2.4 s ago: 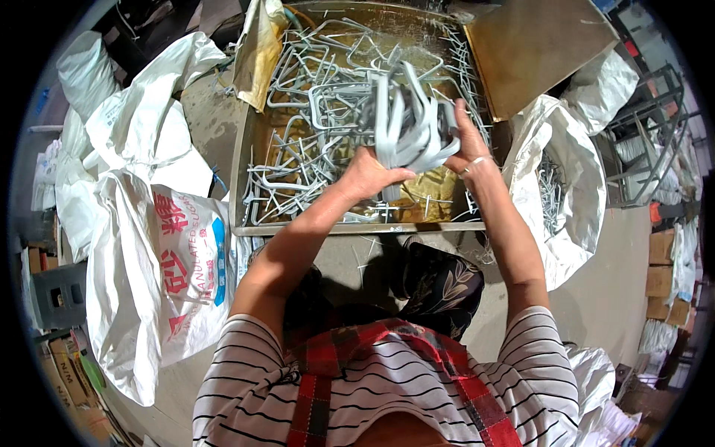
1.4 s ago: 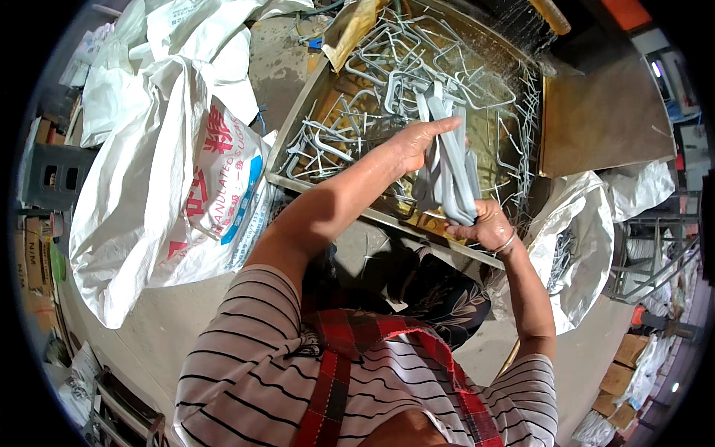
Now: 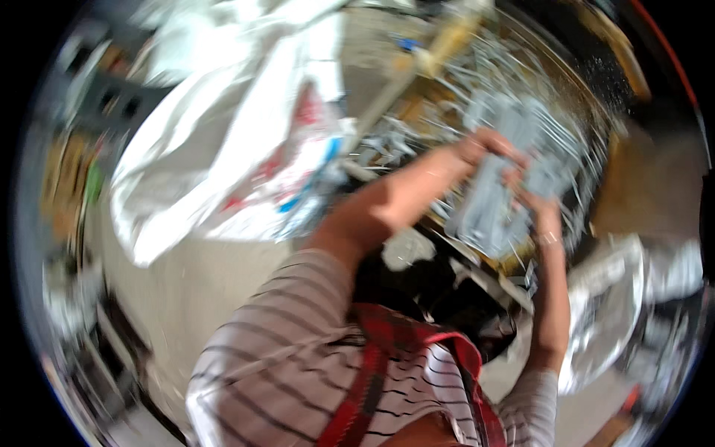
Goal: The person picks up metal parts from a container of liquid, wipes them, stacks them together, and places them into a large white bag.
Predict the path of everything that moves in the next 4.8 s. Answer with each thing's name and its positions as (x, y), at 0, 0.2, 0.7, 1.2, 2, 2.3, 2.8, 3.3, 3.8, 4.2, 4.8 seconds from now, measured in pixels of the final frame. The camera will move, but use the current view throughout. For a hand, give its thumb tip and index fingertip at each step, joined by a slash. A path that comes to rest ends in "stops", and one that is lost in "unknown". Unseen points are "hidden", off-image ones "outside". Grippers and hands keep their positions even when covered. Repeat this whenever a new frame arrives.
bundle of grey rectangular frames: (508, 179) (522, 152) (179, 71) (186, 165) (241, 192) (235, 182) stops
large white sack with red print: (229, 156) (229, 156) (229, 156) (243, 165) (232, 189) (229, 182) stops
bundle of grey rectangular frames: hidden hidden hidden hidden hidden hidden (495, 138) (508, 159) (480, 142) (452, 131) (484, 178)
left hand: (497, 148)/(522, 150) (524, 142)/(517, 105) (95, 225)/(94, 215) (155, 263)/(159, 245) (149, 248)/(155, 225) (103, 256)/(109, 245) (466, 108)/(454, 86) (441, 106)/(433, 100) (492, 112)/(496, 114) (471, 97)/(468, 98) (513, 181)/(503, 168)
right hand: (521, 190)/(516, 180) (553, 174)/(555, 169) (205, 31)/(201, 23) (220, 131)/(212, 122) (262, 187)/(277, 168) (206, 179)/(227, 154) (505, 176)/(507, 169) (502, 176)/(503, 173) (497, 148)/(509, 141) (493, 213)/(507, 210) (557, 197)/(557, 191)

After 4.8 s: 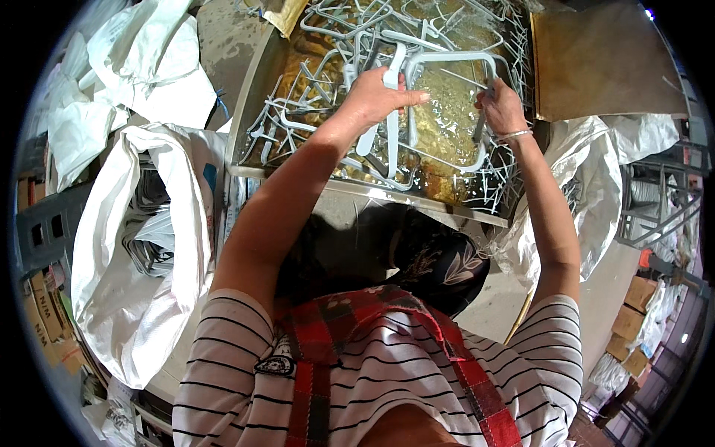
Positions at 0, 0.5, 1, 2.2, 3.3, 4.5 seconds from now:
bundle of grey rectangular frames: (385, 110) (361, 98) (362, 86) (306, 71) (317, 76) (366, 93)
left hand: (422, 99)/(405, 88) (359, 38)/(357, 46) (323, 19)/(328, 35) (309, 26)/(324, 34) (328, 36)/(329, 43) (393, 69)/(389, 71)
right hand: (488, 95)/(486, 89) (441, 106)/(436, 114) (417, 107)/(396, 112) (402, 134)/(404, 134) (420, 47)/(421, 51) (388, 115)/(391, 88)

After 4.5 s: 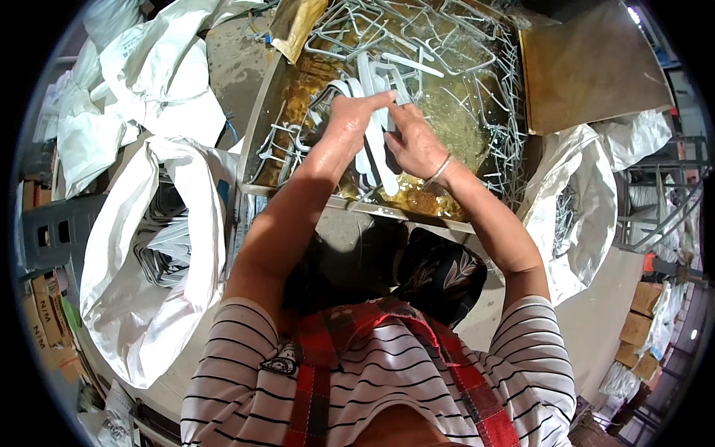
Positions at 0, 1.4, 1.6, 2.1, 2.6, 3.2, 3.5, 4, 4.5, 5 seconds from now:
bundle of grey rectangular frames: (366, 117) (283, 87) (283, 80) (302, 98) (272, 88) (332, 89) (331, 89) (303, 93) (345, 94) (291, 90)
left hand: (390, 94)/(386, 96) (272, 49)/(279, 54) (333, 64)/(330, 56) (298, 70)/(307, 70) (285, 59)/(289, 63) (356, 65)/(357, 64) (337, 63)/(338, 63) (278, 57)/(282, 56) (369, 82)/(364, 77) (292, 62)/(291, 62)
right hand: (387, 136)/(389, 111) (552, 106)/(549, 108) (509, 77)/(509, 69) (369, 50)/(381, 33) (426, 81)/(435, 86) (442, 64)/(445, 81) (440, 87)/(442, 83) (392, 113)/(400, 121) (438, 73)/(457, 72) (409, 128)/(414, 125)

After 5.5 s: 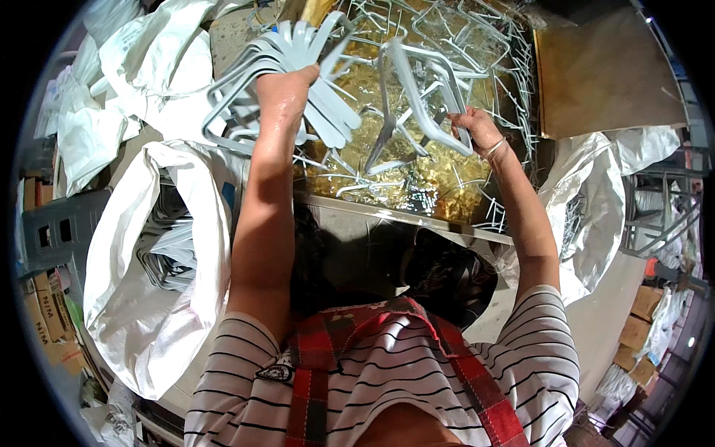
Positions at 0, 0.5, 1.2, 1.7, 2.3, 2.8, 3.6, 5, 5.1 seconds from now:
bundle of grey rectangular frames: (293, 87) (327, 95) (331, 95) (362, 102) (351, 101) (328, 80) (354, 69) (419, 94) (420, 97)
left hand: (317, 64)/(311, 65) (351, 66)/(351, 71) (336, 63)/(341, 61) (391, 100)/(380, 101) (336, 46)/(347, 54) (317, 38)/(313, 40) (310, 51)/(326, 46) (430, 132)/(439, 114) (425, 119)/(433, 108)
right hand: (452, 117)/(450, 120) (447, 94)/(446, 95) (449, 122)/(446, 124) (458, 83)/(456, 52) (386, 159)/(388, 139) (417, 132)/(425, 136) (387, 134)/(394, 145) (483, 93)/(473, 90) (489, 99)/(479, 96)

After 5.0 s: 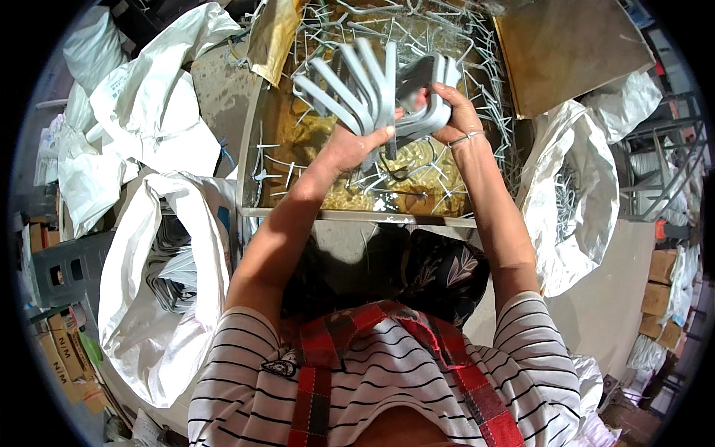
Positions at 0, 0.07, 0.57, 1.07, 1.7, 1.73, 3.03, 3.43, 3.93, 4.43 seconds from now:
large white sack with red print: (165, 284) (165, 284) (165, 284) (165, 284) (165, 284) (165, 284) (159, 308) (145, 314) (169, 261) (161, 269)
bundle of grey rectangular frames: (378, 98) (379, 101) (369, 121) (357, 128) (358, 142) (363, 136) (170, 280) (178, 226) (147, 245) hidden
left hand: (392, 131)/(399, 113) (385, 120)/(392, 108) (300, 71)/(356, 81) (349, 90)/(361, 87) (315, 84)/(356, 80) (312, 83)/(348, 81) (147, 289)/(154, 290) (166, 235)/(169, 240) (156, 237)/(158, 271) (238, 200)/(258, 192)
right hand: (437, 84)/(428, 84) (444, 89)/(435, 89) (414, 193)/(403, 174) (425, 149)/(418, 117) (381, 136)/(376, 135) (386, 131)/(384, 131) (182, 223)/(183, 212) (144, 233)/(151, 221) (207, 192)/(210, 170) (426, 176)/(426, 173)

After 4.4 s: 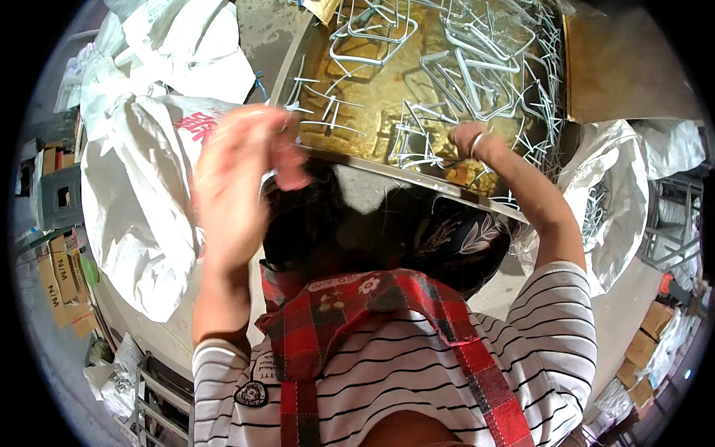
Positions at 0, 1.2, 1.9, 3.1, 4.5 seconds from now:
bundle of grey rectangular frames: hidden (336, 64) (316, 77) (298, 65) (366, 60)
left hand: (250, 127)/(276, 121) (319, 24)/(329, 43) (308, 38)/(324, 45) (320, 41)/(309, 41) (329, 12)/(347, 14)
right hand: (460, 146)/(460, 143) (507, 122)/(522, 120) (390, 14)/(405, 18) (357, 53)/(365, 55) (449, 97)/(446, 98)

